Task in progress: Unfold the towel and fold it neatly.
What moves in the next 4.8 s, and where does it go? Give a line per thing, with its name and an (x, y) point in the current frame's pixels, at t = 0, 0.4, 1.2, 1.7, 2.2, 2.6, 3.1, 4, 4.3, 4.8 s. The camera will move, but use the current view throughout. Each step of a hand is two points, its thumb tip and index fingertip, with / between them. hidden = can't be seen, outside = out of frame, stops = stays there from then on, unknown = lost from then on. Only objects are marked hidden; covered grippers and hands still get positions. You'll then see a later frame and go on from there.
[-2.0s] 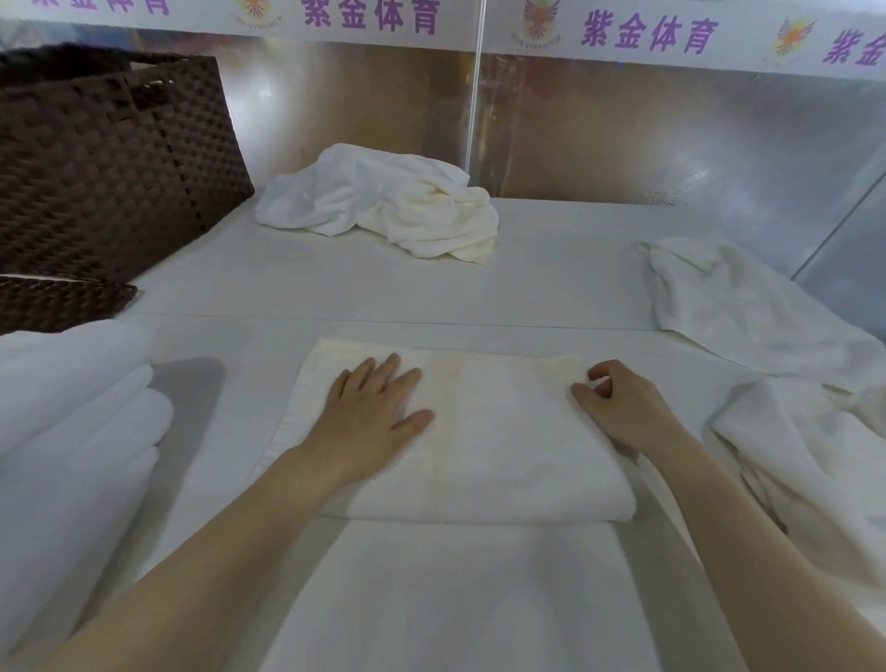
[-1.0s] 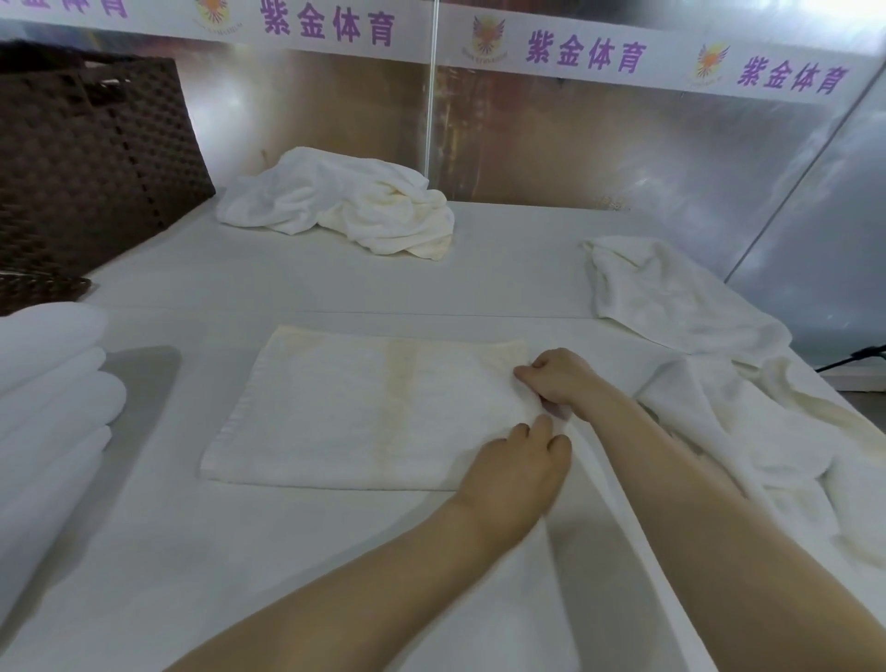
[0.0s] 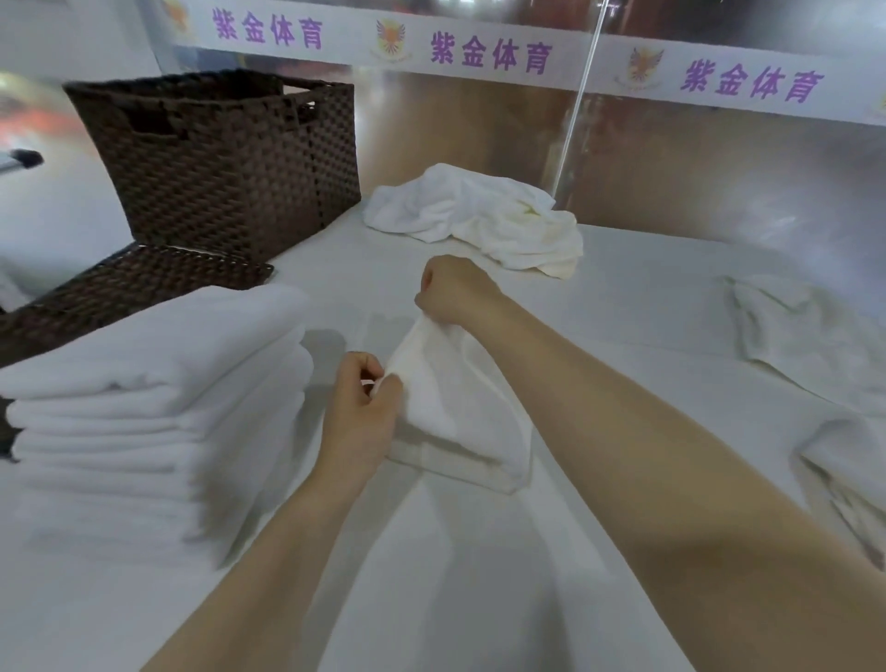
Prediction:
white towel with yellowish stripe: (457, 405) (461, 415) (469, 405) (469, 406) (474, 397) (466, 356) (321, 240) (226, 295) stops
left hand: (393, 381)/(384, 376) (395, 402)/(382, 403) (436, 416)/(410, 392) (454, 447)/(413, 400) (454, 446)/(462, 402) (432, 402)/(430, 361) (246, 246)/(255, 214) (116, 297)/(153, 288) (124, 290)/(159, 289) (171, 244)/(185, 277)
right hand: (430, 295)/(427, 292) (415, 329)/(424, 325) (503, 413)/(549, 379) (499, 442)/(545, 390) (502, 443)/(508, 392) (488, 393)/(496, 348) (339, 228)/(340, 242) (142, 267)/(194, 291) (142, 271)/(214, 321) (206, 256)/(233, 285)

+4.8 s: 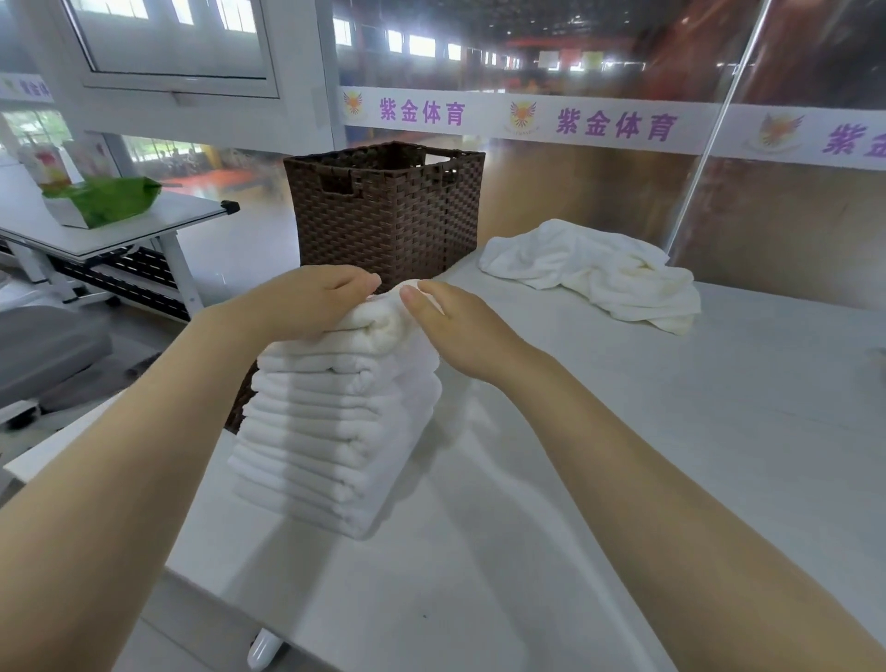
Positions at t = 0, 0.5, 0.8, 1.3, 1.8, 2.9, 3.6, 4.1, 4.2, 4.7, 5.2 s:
cream towel with label: (645, 294) (645, 294) (645, 294) (645, 294) (636, 286) (653, 452) (647, 486) (677, 484) (673, 478) (740, 409) (779, 453)
left hand: (374, 276)/(371, 301) (542, 327)/(545, 304) (578, 399)/(575, 375) (570, 407)/(572, 393) (566, 410)/(570, 394) (590, 494)/(604, 464) (576, 418)/(592, 394) (635, 365)/(631, 363) (624, 347)/(620, 347) (540, 288)/(531, 296) (678, 380)/(706, 354)
right hand: (403, 285)/(405, 309) (576, 336)/(579, 336) (660, 382)/(665, 377) (659, 349)/(661, 319) (656, 325)/(651, 326) (725, 483)/(749, 519) (703, 393)/(689, 391) (769, 384)/(732, 379) (782, 388)/(746, 385) outside (829, 331)/(803, 326)

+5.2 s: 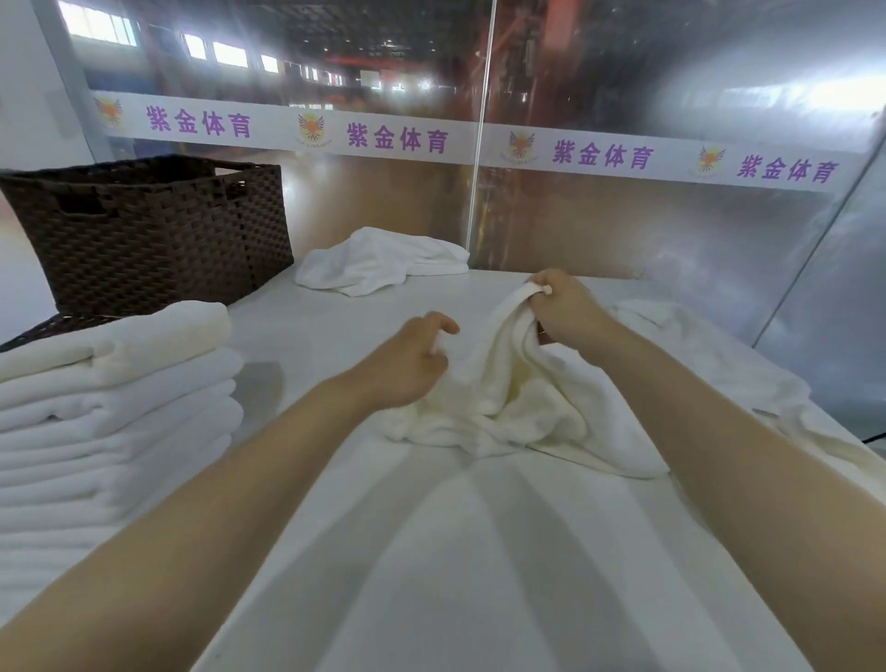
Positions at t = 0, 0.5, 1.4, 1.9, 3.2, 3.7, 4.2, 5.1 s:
cream towel with label: (519, 395) (506, 388) (476, 382) (476, 409) (464, 427) (468, 425) (461, 405) (449, 306)
left hand: (436, 353)/(456, 327) (477, 449)/(483, 431) (393, 409)/(401, 386) (412, 385)/(413, 383) (396, 442)/(405, 429) (399, 433)/(405, 419) (342, 302)/(349, 285) (290, 172)/(301, 163)
right hand: (535, 294)/(523, 293) (598, 404)/(582, 384) (601, 382)/(606, 389) (437, 423)/(422, 386) (509, 347)/(495, 313) (526, 340)/(537, 342) (591, 285)/(589, 280) (620, 216)/(595, 245)

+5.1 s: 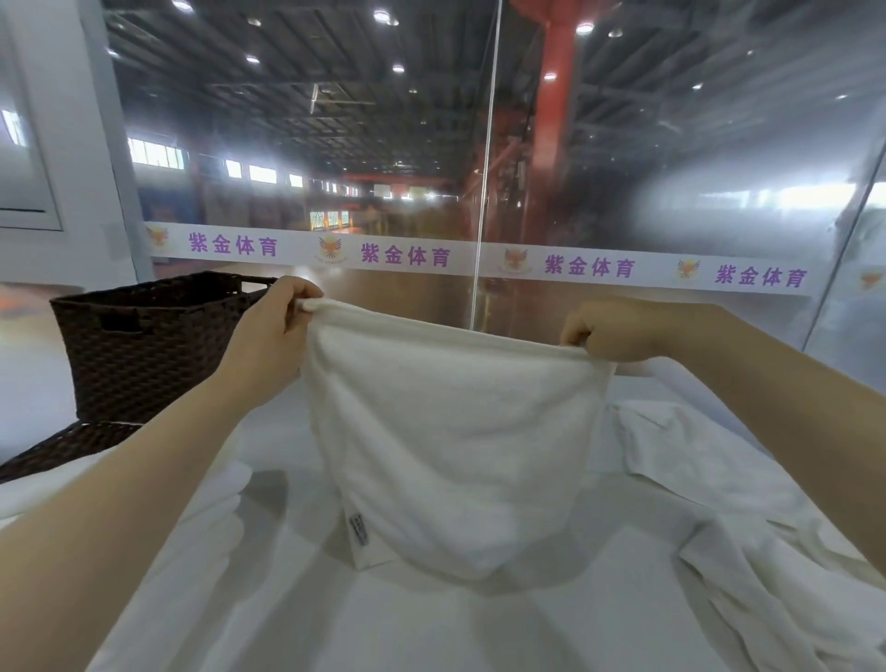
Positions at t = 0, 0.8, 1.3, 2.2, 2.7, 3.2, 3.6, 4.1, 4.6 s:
cream towel with label: (450, 430) (446, 389) (412, 403) (434, 387) (444, 526) (445, 535) (442, 549) (441, 553) (440, 557)
left hand: (312, 312)/(323, 306) (293, 250)/(300, 242) (257, 244)/(270, 228) (266, 244)/(288, 242) (323, 380)/(335, 381) (315, 457)/(325, 454) (302, 577)/(310, 573) (301, 610)/(312, 603) (293, 614)/(305, 627)
right hand: (602, 344)/(581, 372) (589, 236)/(592, 260) (582, 231)/(575, 217) (599, 247)/(613, 259) (562, 376)/(560, 380) (572, 462)/(573, 470) (578, 561)/(578, 562) (597, 620)/(598, 614) (581, 587)/(589, 612)

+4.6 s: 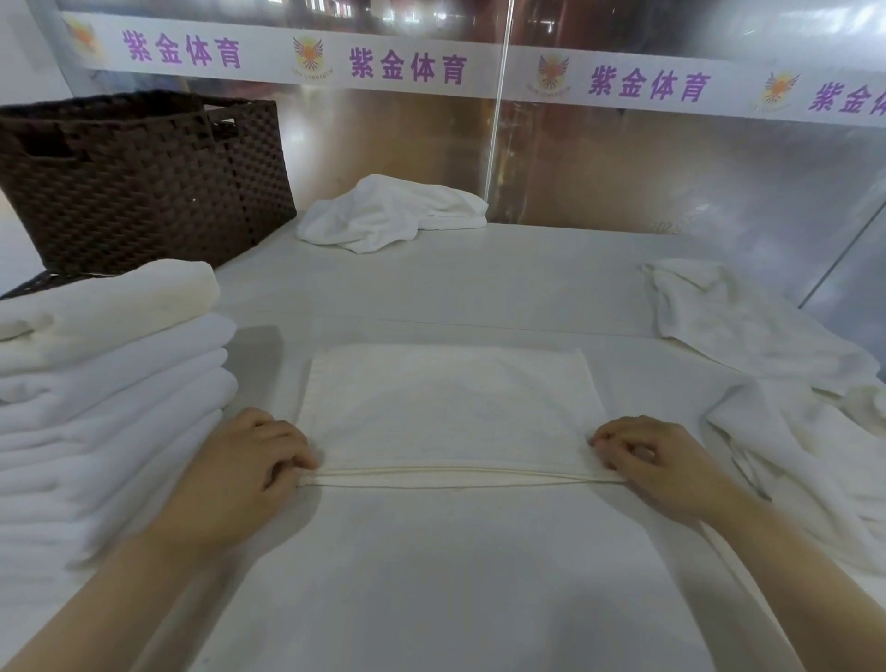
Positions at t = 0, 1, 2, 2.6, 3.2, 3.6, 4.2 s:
cream towel with label: (450, 416) (442, 413) (362, 386) (367, 421) (376, 454) (370, 490) (375, 491)
left hand: (291, 467)/(306, 478) (600, 454)/(605, 443) (285, 407)/(258, 436) (291, 448)/(274, 413) (305, 413)/(295, 422) (371, 389)/(380, 385) (368, 393)/(369, 393)
right hand: (602, 447)/(608, 471) (571, 363)/(576, 355) (333, 284)/(332, 297) (326, 348)/(345, 339) (393, 356)/(404, 380) (402, 378)/(416, 406) (432, 390)/(436, 401)

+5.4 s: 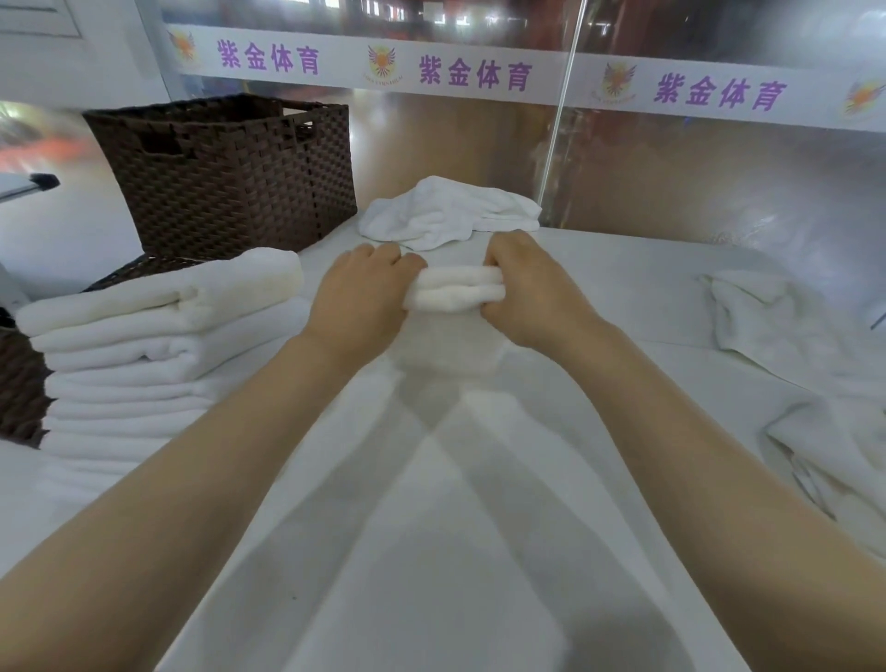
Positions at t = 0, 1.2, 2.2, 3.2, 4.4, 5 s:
cream towel with label: (454, 312) (366, 410) (354, 419) stops
crumpled off-white towel: (835, 464) (835, 464) outside (641, 390) (635, 386) (605, 403)
left hand: (395, 297)/(411, 269) (367, 474)/(367, 423) (606, 475)/(604, 434) (573, 449)/(580, 395) (541, 437)/(549, 392) (544, 426)/(551, 375)
right hand: (490, 293)/(493, 273) (380, 505)/(386, 449) (806, 495)/(816, 458) (575, 426)/(580, 406) (626, 388)/(638, 386) (644, 413)/(643, 359)

